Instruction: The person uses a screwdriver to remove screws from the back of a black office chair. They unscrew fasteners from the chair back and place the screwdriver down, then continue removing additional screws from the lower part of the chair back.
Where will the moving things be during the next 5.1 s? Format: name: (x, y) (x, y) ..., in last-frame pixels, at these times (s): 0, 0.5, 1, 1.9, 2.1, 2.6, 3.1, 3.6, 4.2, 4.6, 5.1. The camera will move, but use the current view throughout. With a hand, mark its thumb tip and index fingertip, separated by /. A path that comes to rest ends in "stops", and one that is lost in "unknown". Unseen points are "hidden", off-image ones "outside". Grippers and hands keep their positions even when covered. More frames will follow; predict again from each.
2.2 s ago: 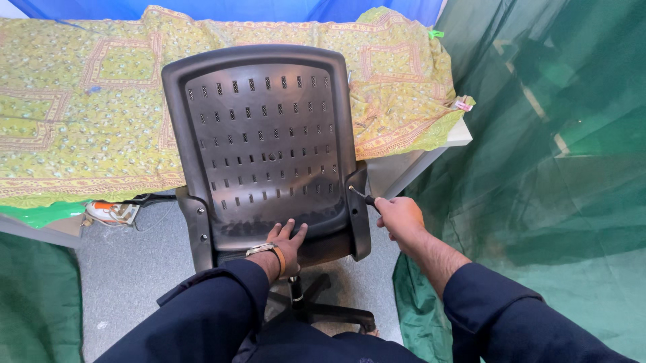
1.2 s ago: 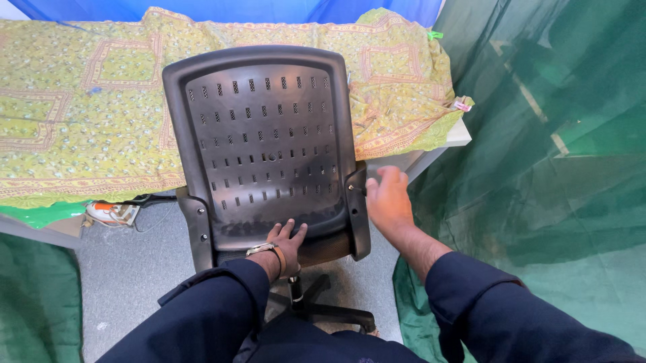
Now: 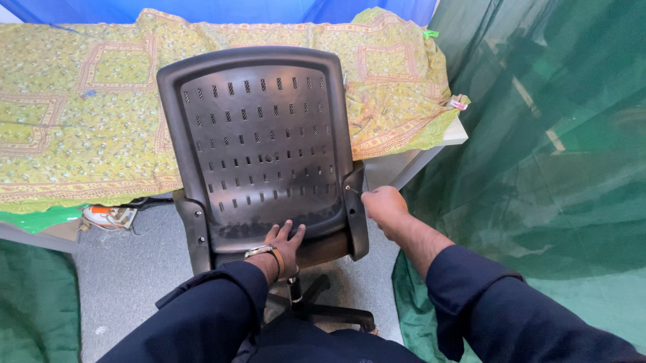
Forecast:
left hand: (294, 269)/(303, 225) (295, 268)/(304, 224) (295, 268)/(303, 225) (295, 270)/(303, 224) (293, 270)/(303, 224) (296, 269)/(302, 224) (296, 269)/(304, 225) (297, 269)/(304, 223) (347, 204)/(340, 189) (346, 200)/(348, 185) (343, 200)/(346, 193)
right hand: (364, 192)/(366, 199) (379, 186)/(380, 191) (368, 213)/(362, 210) (369, 216)/(367, 215) (369, 215)/(368, 212) (364, 208)/(365, 207) (372, 194)/(371, 191) (379, 207)/(372, 200) (373, 201)/(375, 196) (372, 201)/(382, 185) (374, 200)/(379, 190)

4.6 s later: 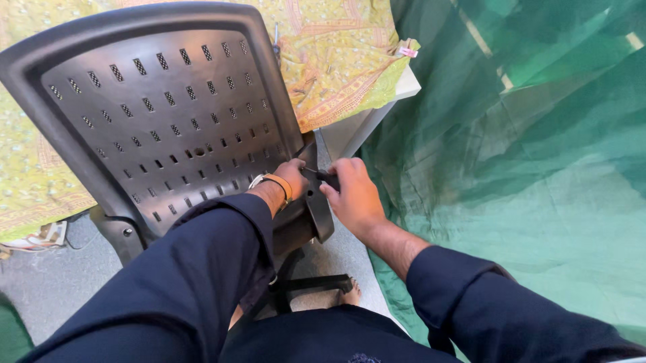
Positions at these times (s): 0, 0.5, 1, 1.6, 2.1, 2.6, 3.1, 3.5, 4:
right hand: (324, 187)/(332, 167) (326, 186)/(330, 173) (314, 187)/(328, 180) (319, 188)/(327, 172) (315, 184)/(324, 159) (329, 168)/(345, 166) (319, 169)/(334, 162) (317, 185)/(318, 171) (323, 171)/(332, 162)

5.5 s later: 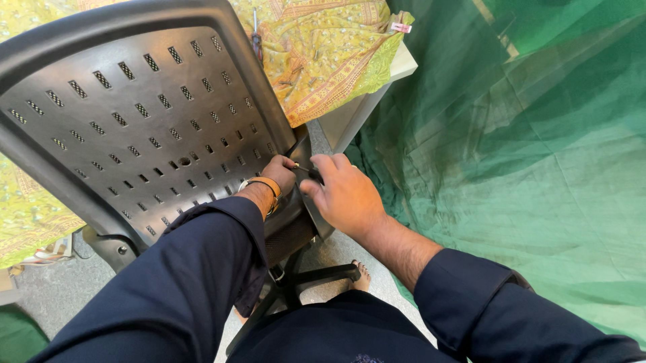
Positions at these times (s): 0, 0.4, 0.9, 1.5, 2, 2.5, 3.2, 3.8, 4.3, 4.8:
right hand: (309, 187)/(315, 163) (316, 190)/(306, 169) (320, 175)/(328, 163) (311, 177)/(317, 162) (311, 176)/(322, 167) (308, 199)/(306, 172) (310, 192)/(313, 164) (317, 198)/(311, 192) (325, 181)/(330, 169) (325, 184)/(322, 178)

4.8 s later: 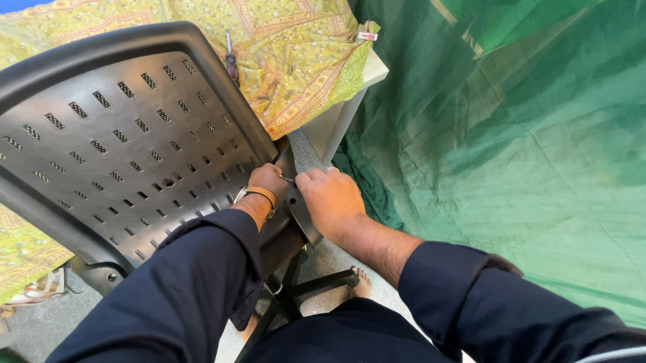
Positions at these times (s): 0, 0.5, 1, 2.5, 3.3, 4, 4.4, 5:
black-handled screwdriver: (292, 182) (304, 176) hidden hidden (312, 185) (315, 184) (308, 186) (299, 193)
right hand: (309, 194)/(306, 188) (288, 177)/(300, 170) (295, 204)/(296, 188) (311, 192)/(294, 181) (322, 191)/(325, 177) (330, 182)/(340, 186) (314, 199)/(326, 187) (299, 205)/(306, 196)

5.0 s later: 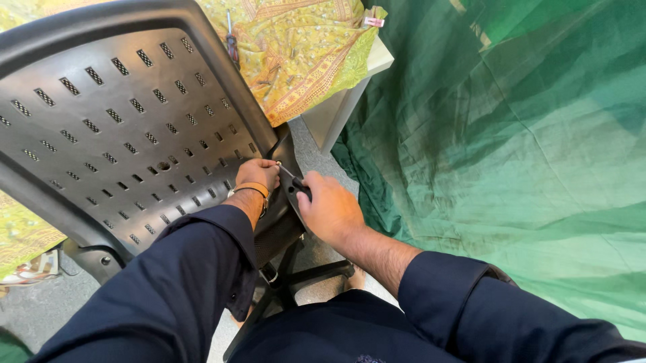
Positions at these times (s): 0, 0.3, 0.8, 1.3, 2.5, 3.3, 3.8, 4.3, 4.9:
black-handled screwdriver: (299, 183) (287, 172) (301, 176) (308, 175) (305, 168) (300, 172) (296, 168) (297, 170) (337, 182)
right hand: (299, 195)/(306, 186) (305, 195)/(295, 181) (309, 171)/(313, 171) (309, 181)/(314, 172) (307, 174)/(313, 154) (297, 183)/(300, 160) (309, 191)/(301, 167) (318, 185)/(304, 169) (344, 194)/(346, 180)

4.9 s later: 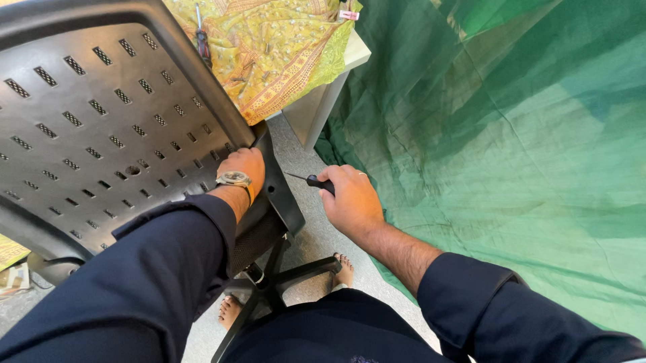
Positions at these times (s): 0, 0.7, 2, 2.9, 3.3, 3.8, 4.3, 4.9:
black-handled screwdriver: (314, 182) (303, 190) hidden hidden hidden hidden hidden hidden
brass screw: (248, 169) (236, 176) hidden hidden hidden hidden hidden hidden
left hand: (252, 166)/(248, 161) (219, 170)/(228, 195) unknown
right hand: (322, 193)/(323, 179) (316, 218)/(307, 196) unknown

